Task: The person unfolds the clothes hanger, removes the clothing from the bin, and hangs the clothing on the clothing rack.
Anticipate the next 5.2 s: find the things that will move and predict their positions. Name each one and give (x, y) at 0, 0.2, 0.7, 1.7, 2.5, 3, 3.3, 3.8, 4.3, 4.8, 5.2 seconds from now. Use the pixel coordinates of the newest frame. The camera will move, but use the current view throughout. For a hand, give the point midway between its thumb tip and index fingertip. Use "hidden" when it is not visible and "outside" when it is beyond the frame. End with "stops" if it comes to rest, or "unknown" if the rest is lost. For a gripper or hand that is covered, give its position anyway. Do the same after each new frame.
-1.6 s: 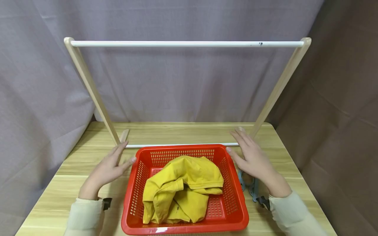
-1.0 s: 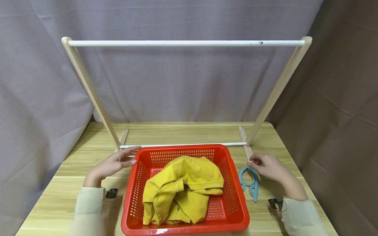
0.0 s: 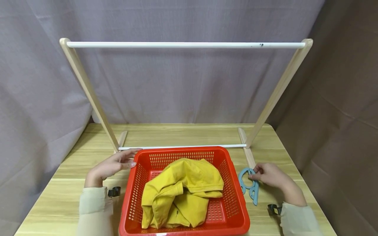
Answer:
light blue folding hanger: (249, 181) (249, 180) (249, 178) (240, 147) (222, 137) (220, 140) (219, 143) (216, 147) (211, 151) (200, 161) (195, 167)
left hand: (146, 156) (146, 156) (147, 156) (147, 156) (147, 156) (146, 156) (143, 152) (151, 149) (163, 150) (180, 165) (191, 175)
right hand: (256, 175) (256, 176) (256, 172) (247, 141) (233, 134) (231, 137) (229, 140) (227, 144) (222, 149) (212, 160) (207, 166)

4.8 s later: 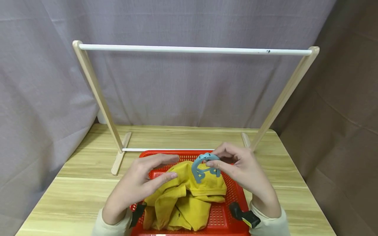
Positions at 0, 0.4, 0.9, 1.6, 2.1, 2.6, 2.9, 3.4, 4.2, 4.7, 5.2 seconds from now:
light blue folding hanger: (206, 163) (200, 168) (192, 162) (192, 161) (191, 160) (192, 159) (192, 159) (191, 157) (189, 156) (187, 154) (186, 150)
left hand: (184, 167) (195, 177) (190, 169) (191, 171) (190, 171) (189, 171) (188, 171) (186, 169) (184, 167) (183, 166) (182, 164)
right hand: (216, 163) (211, 168) (207, 169) (207, 171) (208, 170) (210, 170) (210, 169) (212, 165) (216, 162) (218, 160) (223, 154)

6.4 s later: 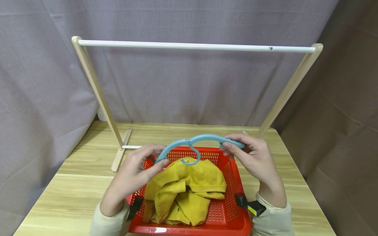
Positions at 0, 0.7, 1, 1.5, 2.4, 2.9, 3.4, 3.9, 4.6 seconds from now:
light blue folding hanger: (191, 144) (194, 139) (193, 139) (192, 138) (193, 152) (192, 162) (192, 164) (191, 164) (188, 162)
left hand: (175, 158) (168, 152) (164, 151) (163, 149) (163, 153) (164, 154) (166, 156) (167, 156) (162, 152)
right hand: (230, 145) (233, 144) (234, 144) (235, 143) (233, 148) (229, 151) (227, 153) stops

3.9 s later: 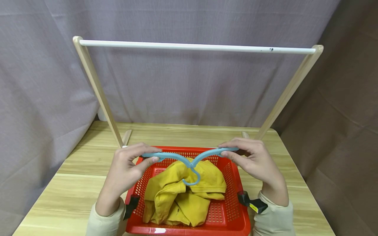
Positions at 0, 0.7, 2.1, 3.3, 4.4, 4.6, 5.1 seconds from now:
light blue folding hanger: (191, 165) (188, 163) (191, 162) (195, 151) (197, 155) (197, 155) (200, 153)
left hand: (167, 156) (162, 152) (164, 149) (171, 156) (175, 160) (174, 160) (167, 155)
right hand: (227, 153) (227, 152) (226, 150) (222, 156) (215, 162) stops

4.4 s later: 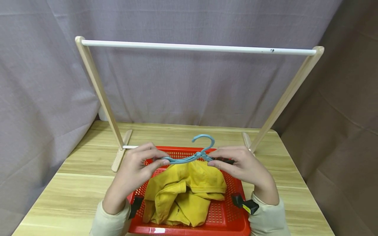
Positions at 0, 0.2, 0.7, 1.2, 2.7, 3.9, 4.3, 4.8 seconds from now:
light blue folding hanger: (198, 155) (198, 155) (200, 153) (203, 150) (208, 145) (206, 142) (201, 152) (195, 147)
left hand: (176, 160) (175, 160) (168, 154) (162, 146) (158, 143) (163, 149) (173, 158) (167, 154)
right hand: (215, 162) (215, 163) (217, 161) (219, 159) (224, 155) (220, 153) (217, 159) (220, 155)

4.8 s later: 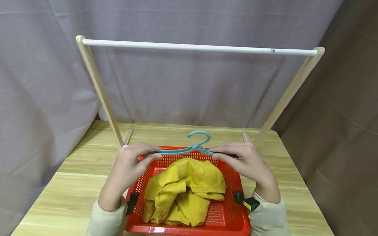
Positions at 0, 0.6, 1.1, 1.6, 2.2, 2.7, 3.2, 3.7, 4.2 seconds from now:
light blue folding hanger: (196, 147) (192, 144) (190, 144) (190, 144) (189, 142) (187, 142) (186, 140) (184, 144) (179, 138)
left hand: (168, 154) (166, 153) (165, 154) (163, 153) (162, 152) (160, 152) (160, 152) (157, 152) (152, 150)
right hand: (220, 155) (224, 152) (229, 148) (236, 143) (244, 140) (241, 140) (243, 129) (235, 140) (248, 137)

